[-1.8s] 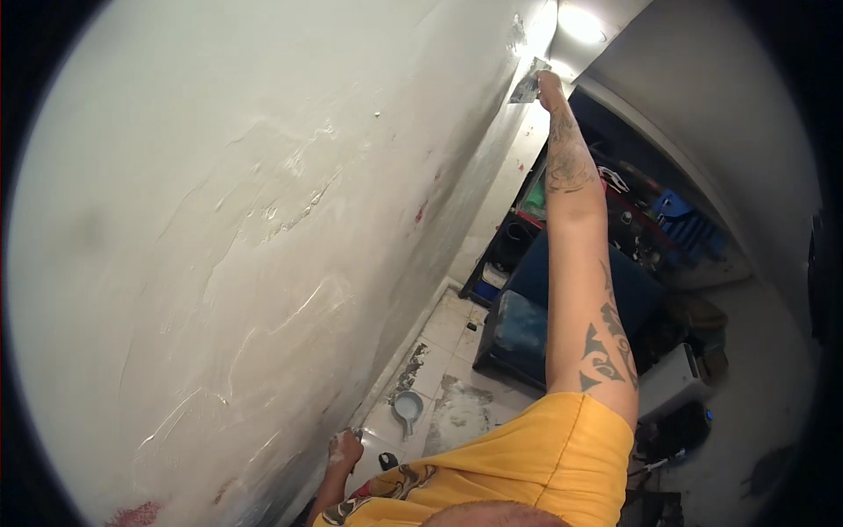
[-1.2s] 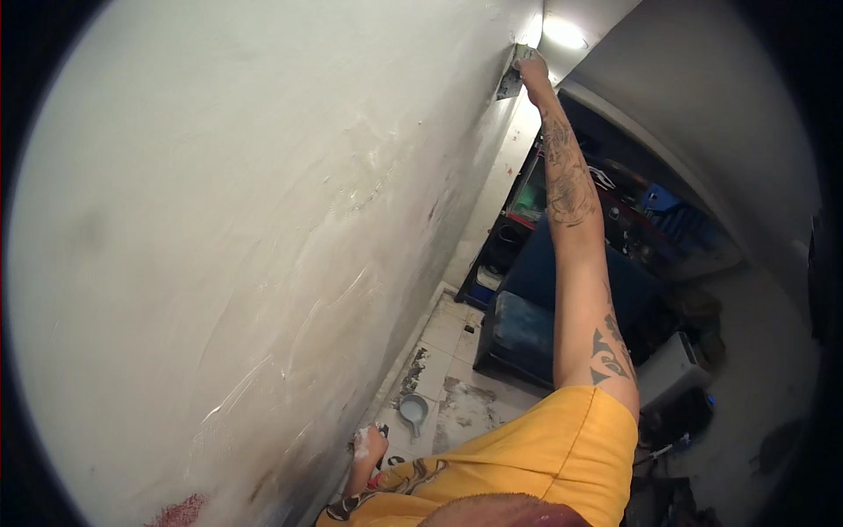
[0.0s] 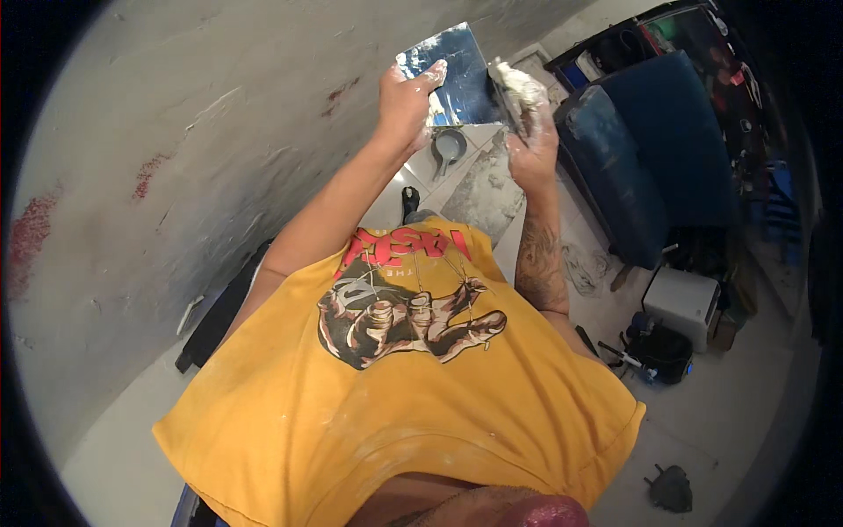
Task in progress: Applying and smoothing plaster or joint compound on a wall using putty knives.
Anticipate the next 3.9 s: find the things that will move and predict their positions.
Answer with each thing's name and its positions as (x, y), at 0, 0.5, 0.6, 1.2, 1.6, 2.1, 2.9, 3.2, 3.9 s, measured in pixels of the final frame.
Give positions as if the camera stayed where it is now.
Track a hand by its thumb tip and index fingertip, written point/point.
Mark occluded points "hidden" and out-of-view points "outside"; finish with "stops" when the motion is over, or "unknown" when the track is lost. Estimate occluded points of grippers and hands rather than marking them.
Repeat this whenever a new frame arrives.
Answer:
plaster-covered putty knife: (508, 97) (527, 129) (572, 74) hidden hidden hidden hidden hidden hidden
shiny blue steel putty knife: (450, 79) (400, 118) (385, 126) (373, 132) (382, 133) (375, 139) (396, 135) (377, 136) (379, 141)
left hand: (446, 68)/(445, 64) (389, 110)/(390, 101) (380, 116)/(381, 109) (370, 124)/(373, 119) (378, 125)/(381, 119) (371, 131)/(374, 126) (398, 122)/(400, 117) (377, 128)/(380, 123) (375, 133)/(378, 127)
right hand: (511, 136)/(517, 86) (519, 126)/(513, 110) (575, 65)/(568, 62) unknown

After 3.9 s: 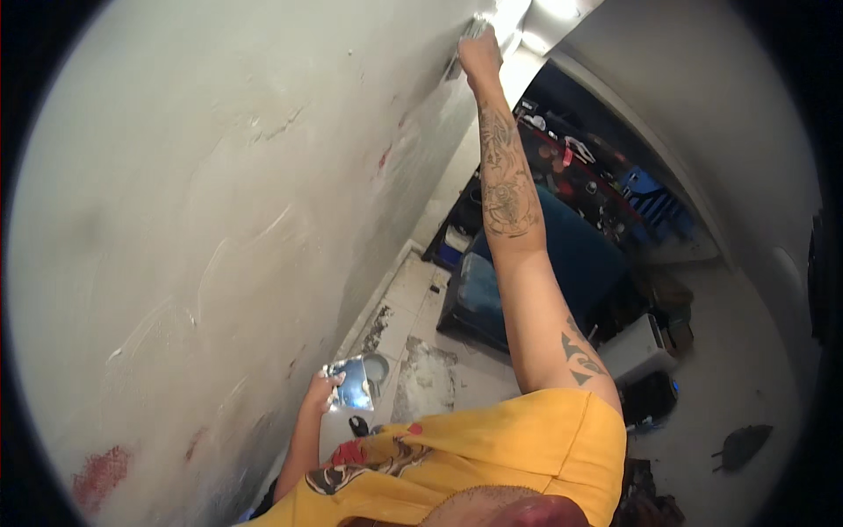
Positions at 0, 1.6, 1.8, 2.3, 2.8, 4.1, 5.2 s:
plaster-covered putty knife: (464, 47) (420, 388) (422, 431) (485, 466) (469, 471) (402, 387) (484, 368)
shiny blue steel putty knife: (348, 385) (419, 372) (388, 405) (417, 410) (398, 458) (399, 438) (446, 376)
left hand: (343, 378)/(343, 373) (410, 372)/(407, 367) (379, 405)/(376, 400) (414, 410)/(411, 404) (394, 459)/(392, 456) (397, 438)/(395, 440) (440, 376)/(440, 372)
right hand: (473, 42)/(488, 28) (416, 382)/(414, 378) (410, 431)/(410, 432) (484, 472)/(480, 471) (469, 470)/(464, 467) (401, 391)/(398, 390) (486, 376)/(489, 364)

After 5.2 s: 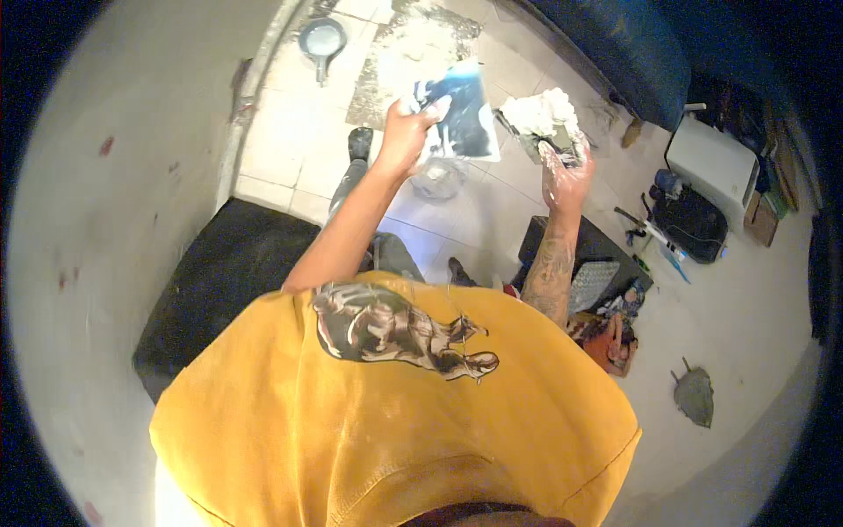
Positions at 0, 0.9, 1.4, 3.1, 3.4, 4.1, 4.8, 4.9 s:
plaster-covered putty knife: (543, 129) (489, 244) hidden (645, 268) (633, 241) (586, 283) (660, 306) (687, 312)
shiny blue steel putty knife: (454, 115) (481, 331) (379, 243) (580, 287) (590, 241) (548, 250) (616, 271) (650, 311)
left hand: (439, 112)/(443, 100) (453, 336)/(475, 320) (352, 258)/(363, 232) (574, 300)/(580, 275) (586, 239)/(581, 240) (570, 229)/(564, 236) (619, 268)/(623, 254) (652, 316)/(656, 297)
right hand: (541, 148)/(556, 125) (483, 254)/(488, 232) (587, 140)/(603, 110) (663, 282)/(667, 271) (630, 261)/(636, 240) (590, 289)/(588, 268) (656, 321)/(668, 292) (677, 329)/(698, 303)

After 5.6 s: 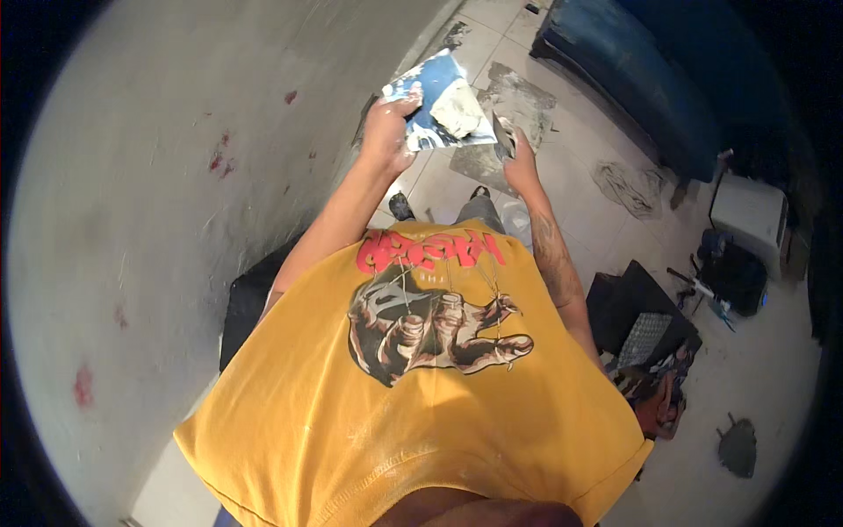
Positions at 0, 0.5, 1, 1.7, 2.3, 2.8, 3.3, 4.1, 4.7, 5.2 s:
plaster-covered putty knife: (502, 137) (489, 130) (539, 129) (527, 152) (475, 151) (586, 120) (522, 168) (540, 172) (522, 156) (488, 171)
shiny blue steel putty knife: (440, 104) (445, 83) (443, 81) (455, 128) (454, 108) (463, 88) (463, 116) (446, 94) (474, 144) (448, 167)
left hand: (415, 97)/(423, 89) (441, 76)/(442, 76) (430, 70)/(437, 69) (438, 110)/(450, 101) (444, 96)/(442, 105) (437, 77)/(453, 71) (443, 103)/(455, 96) (432, 87)/(439, 82) (454, 119)/(474, 119) (427, 152)/(449, 139)
right hand: (505, 157)/(508, 130) (510, 148)/(490, 120) (554, 161)/(540, 122) (543, 173)/(536, 143) (498, 174)/(482, 154) (575, 157)/(584, 121) (538, 185)/(530, 153) (539, 200)/(534, 162) (512, 176)/(514, 141) (484, 204)/(483, 174)

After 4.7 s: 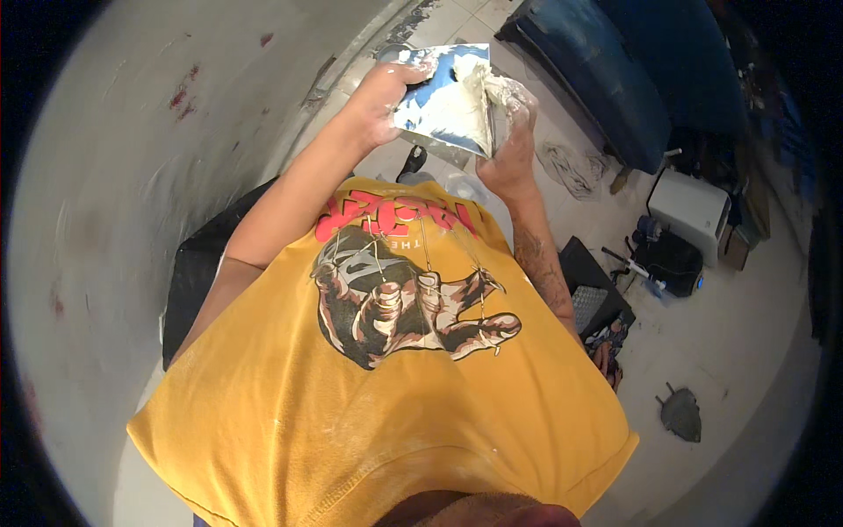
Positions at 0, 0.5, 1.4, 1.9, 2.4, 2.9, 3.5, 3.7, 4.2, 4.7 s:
plaster-covered putty knife: (498, 112) (459, 123) (430, 111) (436, 111) (434, 110) (437, 109) (440, 108) (444, 108) (458, 97) (466, 95)
shiny blue steel putty knife: (445, 96) (412, 117) (390, 114) (390, 115) (388, 115) (388, 112) (387, 112) (389, 112) (373, 101) (371, 65)
left hand: (431, 68)/(449, 71) (394, 99)/(416, 89) (365, 102)/(387, 89) (365, 101)/(387, 90) (364, 104)/(387, 91) (366, 100)/(388, 87) (359, 99)/(387, 84) (359, 102)/(386, 84) (342, 102)/(364, 84) (351, 63)/(379, 54)
right hand: (482, 131)/(495, 96) (449, 157)/(456, 124) (428, 150)/(426, 117) (438, 144)/(430, 114) (433, 148)/(433, 115) (441, 149)/(431, 116) (436, 151)/(435, 119) (441, 151)/(437, 118) (448, 132)/(443, 106) (437, 125)/(433, 107)

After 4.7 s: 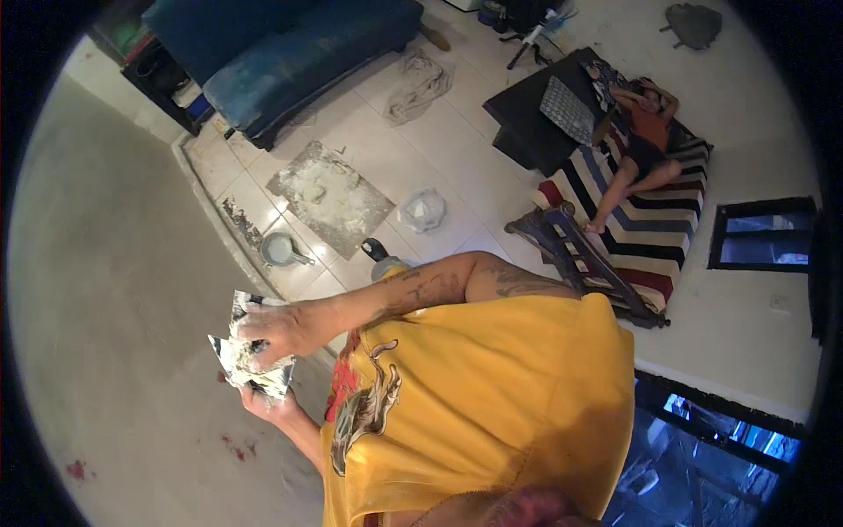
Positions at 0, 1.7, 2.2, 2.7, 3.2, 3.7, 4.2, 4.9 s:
plaster-covered putty knife: (257, 336) (419, 283) (249, 215) outside (325, 395) (288, 371) (293, 403) (284, 386)
shiny blue steel putty knife: (246, 365) (236, 377) (250, 404) (299, 447) (270, 407) (270, 388) (269, 413) (255, 403)
left hand: (242, 381)/(240, 356) (225, 397)/(219, 374) (249, 428)/(240, 405) (296, 457)/(293, 445) (261, 419)/(261, 401) (264, 404)/(263, 397) (260, 416)/(264, 409) (246, 411)/(244, 402)
right hand: (278, 359)/(262, 366) (423, 289)/(425, 289) (240, 206)/(237, 212) (204, 455)/(187, 454) (341, 408)/(309, 391) (301, 375)/(281, 367) (298, 394)/(282, 404) (301, 382)/(282, 394)

